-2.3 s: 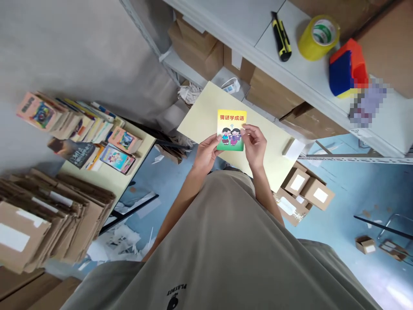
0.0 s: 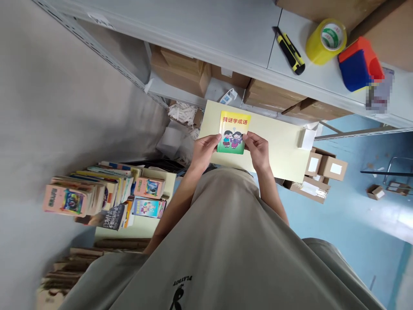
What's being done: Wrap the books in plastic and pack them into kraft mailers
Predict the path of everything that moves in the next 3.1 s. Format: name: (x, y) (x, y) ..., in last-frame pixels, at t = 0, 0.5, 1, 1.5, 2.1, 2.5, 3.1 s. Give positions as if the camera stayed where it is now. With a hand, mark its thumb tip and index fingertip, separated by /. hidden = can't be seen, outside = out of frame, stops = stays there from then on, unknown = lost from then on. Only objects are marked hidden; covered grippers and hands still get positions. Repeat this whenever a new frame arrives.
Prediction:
small yellow and green children's book: (234, 133) (253, 126) (262, 135) (259, 139) (256, 145) (253, 144) (269, 140)
left hand: (222, 134)/(221, 140) (263, 146)/(256, 138) (257, 138)/(248, 136) (256, 143)/(242, 142) (249, 139)/(241, 149) (242, 141)/(238, 142) (257, 145)/(246, 132)
right hand: (242, 134)/(239, 138) (254, 134)/(249, 138) (271, 135)/(262, 134) (270, 140)/(265, 136) (268, 142)/(264, 149) (270, 143)/(258, 143) (274, 143)/(267, 148)

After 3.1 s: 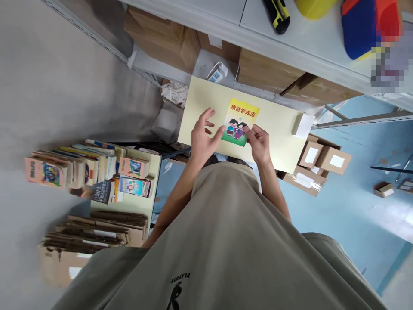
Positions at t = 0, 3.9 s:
small yellow and green children's book: (239, 122) (203, 102)
left hand: (228, 128)/(218, 113) (170, 125)/(167, 126)
right hand: (243, 125)/(241, 133) (159, 105)/(161, 106)

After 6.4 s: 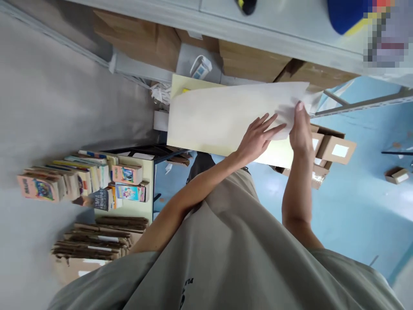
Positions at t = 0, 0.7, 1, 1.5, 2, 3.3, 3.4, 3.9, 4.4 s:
small yellow and green children's book: (186, 92) (186, 92) (186, 92) (186, 92) hidden (255, 133) stops
translucent white wrapping sheet: (232, 116) (226, 132) (224, 132) (221, 130) (221, 129) (226, 130) (226, 129) (219, 129) (215, 129)
left hand: (273, 135)/(284, 125) (203, 140)/(195, 125) (204, 141)/(197, 126) (188, 125)/(191, 123) unknown
right hand: (291, 102)/(282, 98) (267, 136)/(272, 132) (242, 138)/(245, 138) (188, 113)/(194, 125) (193, 114)/(195, 125) (270, 144)/(269, 147) (269, 144)/(267, 147) (250, 141)/(248, 142) (243, 142)/(239, 141)

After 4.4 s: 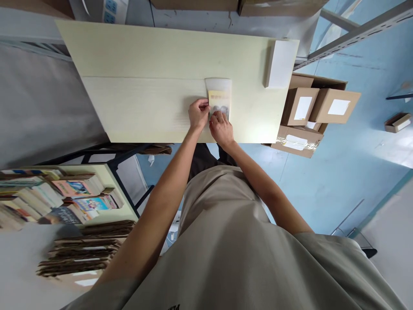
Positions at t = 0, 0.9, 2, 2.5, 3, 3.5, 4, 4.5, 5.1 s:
small yellow and green children's book: (219, 105) (219, 108) (201, 106) (203, 107) (199, 111) (202, 110) stops
translucent white wrapping sheet: (165, 108) (160, 107) (143, 105) (147, 105) (147, 111) (136, 111) stops
yellow and black utility knife: hidden hidden hidden hidden hidden hidden outside (216, 113) (195, 99)
left hand: (212, 103)/(210, 101) (209, 106)/(206, 99) (200, 124)/(200, 131) (188, 119)/(188, 117) (186, 119)/(187, 104) unknown
right hand: (212, 120)/(208, 120) (225, 98)/(227, 102) (194, 88)/(196, 85) (198, 87)/(198, 85) (200, 112)/(190, 103) unknown

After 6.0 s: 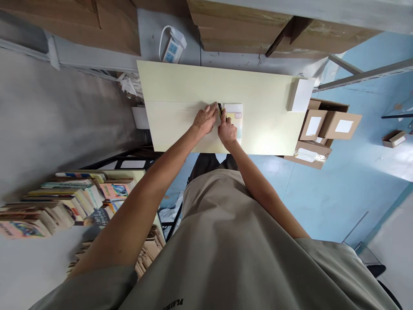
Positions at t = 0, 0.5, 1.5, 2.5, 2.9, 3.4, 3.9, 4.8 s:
small yellow and green children's book: (234, 124) (234, 124) (234, 124) (234, 124) (234, 124) (234, 124) (233, 125) (270, 123)
translucent white wrapping sheet: (191, 125) (191, 125) (191, 125) (191, 125) (191, 125) (191, 125) (232, 124) (273, 124)
yellow and black utility knife: (221, 115) (221, 119) (223, 137) (236, 139) outside outside outside outside
left hand: (219, 125)/(220, 108) (218, 125)/(220, 108) (226, 132)/(222, 108) (224, 134)/(220, 114) (216, 66)/(220, 16) (213, 104)/(215, 88) (223, 134)/(224, 128) (253, 129)/(243, 124)
right hand: (222, 125)/(223, 108) (223, 129)/(223, 112) (228, 147)/(224, 133) (237, 150)/(238, 135) (225, 5)/outside outside (243, 125)/(244, 122) (284, 135)/(270, 121)

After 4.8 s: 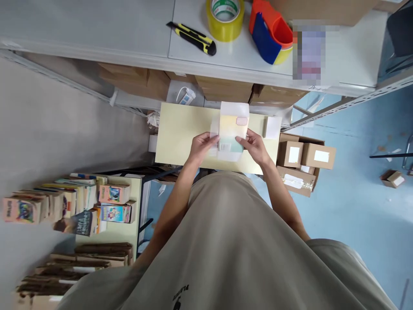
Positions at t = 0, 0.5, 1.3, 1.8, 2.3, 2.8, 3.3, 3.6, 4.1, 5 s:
small yellow and green children's book: (232, 133) (235, 136) (228, 148) (211, 143) (183, 131) (168, 128) (173, 122) stops
translucent white wrapping sheet: (231, 132) (235, 134) (229, 147) (212, 140) (180, 129) (165, 126) (172, 121) stops
left hand: (219, 136)/(218, 137) (225, 137)/(219, 142) (211, 146)/(211, 139) (203, 142)/(198, 135) (183, 136)/(184, 133) (162, 132)/(166, 129) (172, 130)/(173, 123) (168, 143)/(170, 140) (141, 199)/(145, 195) (95, 295)/(68, 304)
right hand: (236, 137)/(233, 133) (244, 139)/(241, 130) (240, 141)/(235, 142) (222, 137)/(223, 143) (184, 132)/(188, 133) (174, 131)/(180, 130) (172, 125)/(181, 124) (177, 139)/(185, 138) (147, 176)/(155, 170) (63, 306)/(85, 280)

